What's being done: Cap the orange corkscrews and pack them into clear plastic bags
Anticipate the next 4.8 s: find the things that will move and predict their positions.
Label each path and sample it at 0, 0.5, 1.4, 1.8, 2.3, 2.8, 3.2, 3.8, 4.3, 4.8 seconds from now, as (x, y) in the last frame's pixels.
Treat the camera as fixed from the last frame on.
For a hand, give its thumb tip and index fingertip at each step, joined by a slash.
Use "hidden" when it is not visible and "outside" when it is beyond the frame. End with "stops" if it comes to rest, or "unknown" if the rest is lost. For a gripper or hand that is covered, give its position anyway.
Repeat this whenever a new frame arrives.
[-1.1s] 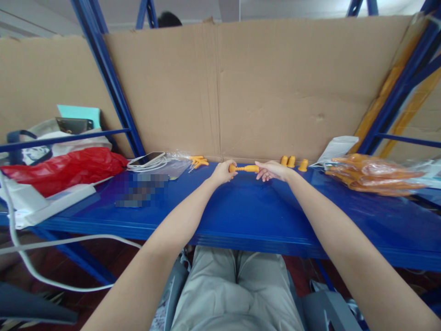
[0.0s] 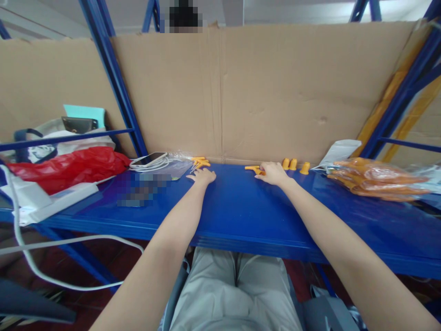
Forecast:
orange T-handle corkscrew: (203, 165) (206, 165) (222, 172) (228, 174) (228, 175) (229, 175) (230, 176) (231, 174) (230, 170) (232, 170)
orange corkscrew cap: (305, 168) (305, 168) (305, 168) (305, 168) (305, 168) (305, 168) (308, 163) (284, 153) (255, 166) (250, 168)
left hand: (213, 171)/(205, 168) (212, 171)/(205, 169) (235, 177)/(242, 177) (225, 176)/(228, 169) (225, 176)/(227, 173) (225, 176)/(227, 172) (225, 175)/(228, 173) (226, 177)/(227, 176) (226, 174)/(227, 169) (231, 174)/(231, 168)
right hand: (256, 174)/(260, 171) (257, 172)/(259, 172) (258, 170)/(260, 174) (273, 163)/(270, 164) (297, 172)/(301, 169) (294, 170)/(299, 168) (301, 166)/(303, 164) (286, 159)/(285, 150) (261, 168)/(252, 164) (253, 169)/(246, 166)

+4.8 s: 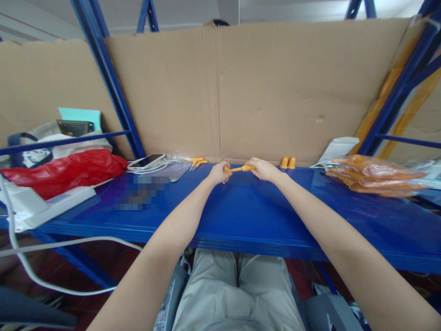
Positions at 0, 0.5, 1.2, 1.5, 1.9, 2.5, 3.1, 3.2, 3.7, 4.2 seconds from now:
right hand: (252, 168)/(244, 166) (251, 169)/(243, 166) (252, 172)/(249, 162) (250, 169)/(253, 166) (250, 164)/(252, 166) (249, 162)/(254, 169) (250, 161)/(253, 171) (249, 165)/(251, 169) (249, 162)/(254, 172) (249, 163)/(255, 173)

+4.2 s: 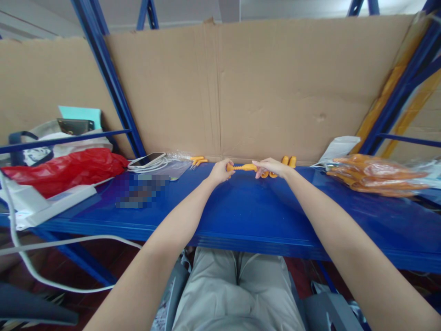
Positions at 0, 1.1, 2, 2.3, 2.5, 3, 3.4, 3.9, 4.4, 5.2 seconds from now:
orange T-handle corkscrew: (233, 167) (233, 169) (234, 168) (234, 168) (239, 165) (245, 168) stops
orange T-handle corkscrew: hidden hidden hidden hidden hidden (198, 161) (198, 162) (208, 164) (225, 171) (229, 172)
orange T-handle corkscrew: hidden hidden hidden hidden hidden (203, 160) (203, 160) (204, 162) (221, 167) (217, 166)
left hand: (233, 172)/(233, 166) (232, 173)/(234, 167) (235, 173)/(235, 167) (234, 173)/(236, 162) (229, 170)/(229, 158) (205, 171)/(197, 164) (207, 171)/(204, 168) (221, 173)/(220, 174) (217, 172)/(224, 164) (222, 174)/(227, 171)
right hand: (249, 162)/(255, 172) (250, 168)/(252, 167) (249, 161)/(255, 173) (250, 160)/(254, 169) (251, 159)/(254, 160) (250, 169)/(254, 168) (263, 162)/(261, 165) (276, 164)/(274, 166) (286, 166)/(284, 166) (287, 171)/(285, 165)

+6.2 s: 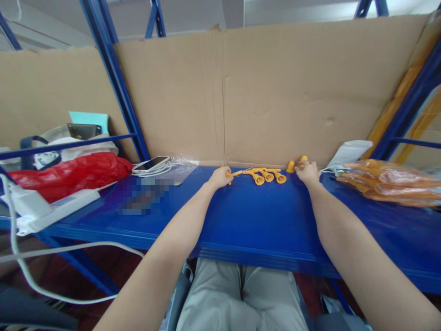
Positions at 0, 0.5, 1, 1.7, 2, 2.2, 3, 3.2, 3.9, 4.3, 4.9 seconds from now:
orange T-handle corkscrew: (232, 175) (234, 172) (236, 173) (240, 173) stops
orange corkscrew cap: (302, 161) (278, 158) (270, 173) (265, 176) stops
left hand: (231, 178)/(231, 174) (234, 177)/(234, 171) (235, 177)/(236, 171) (241, 178)/(241, 172) stops
right hand: (295, 167)/(298, 163) (280, 163)/(276, 155) (271, 176)/(264, 171) (262, 176)/(254, 169) (262, 178)/(257, 167) (263, 179)/(261, 169) (265, 177)/(262, 168) (263, 175)/(262, 170) (260, 173)/(263, 173) (259, 176)/(262, 170) (259, 174)/(261, 174)

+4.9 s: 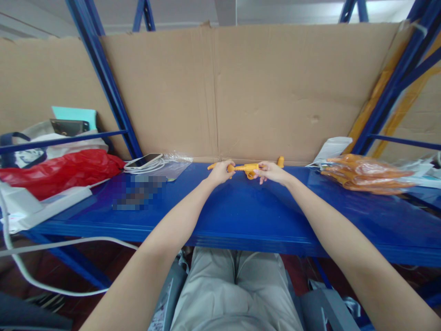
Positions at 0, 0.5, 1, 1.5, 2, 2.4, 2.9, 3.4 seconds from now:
orange T-handle corkscrew: (234, 168) (234, 168) (235, 168) (235, 168) (252, 154) (256, 157) (260, 164) (259, 164)
orange corkscrew cap: (252, 167) (251, 167) (251, 167) (251, 167) (268, 155) (266, 161) (266, 168) (264, 172)
orange T-handle corkscrew: (211, 167) (211, 167) (211, 167) (211, 167) (211, 167) (211, 167) (215, 167) (225, 169)
left hand: (232, 173)/(234, 167) (233, 173)/(235, 168) (235, 173)/(236, 167) (234, 173)/(235, 167) (227, 173)/(228, 161) (220, 173)/(223, 169) (226, 175)/(230, 172) (231, 176)/(237, 176)
right hand: (250, 169)/(252, 169) (251, 169)/(253, 169) (254, 162)/(257, 175) (253, 167)/(253, 170) (265, 158)/(267, 152) (264, 165)/(264, 157) (265, 170)/(264, 165) (263, 174)/(258, 169)

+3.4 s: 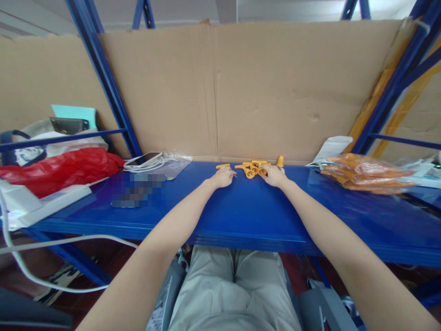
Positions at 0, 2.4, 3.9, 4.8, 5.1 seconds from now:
orange corkscrew cap: (280, 162) (280, 155) (255, 162) (255, 161) (249, 163)
left hand: (231, 175)/(236, 176) (218, 176)/(223, 175) (223, 168)/(227, 164) (226, 169)/(229, 165) (228, 169)/(232, 166)
right hand: (262, 173)/(258, 168) (278, 156)/(277, 155) (258, 166)/(250, 162) (258, 164)/(250, 158) (255, 167)/(246, 161)

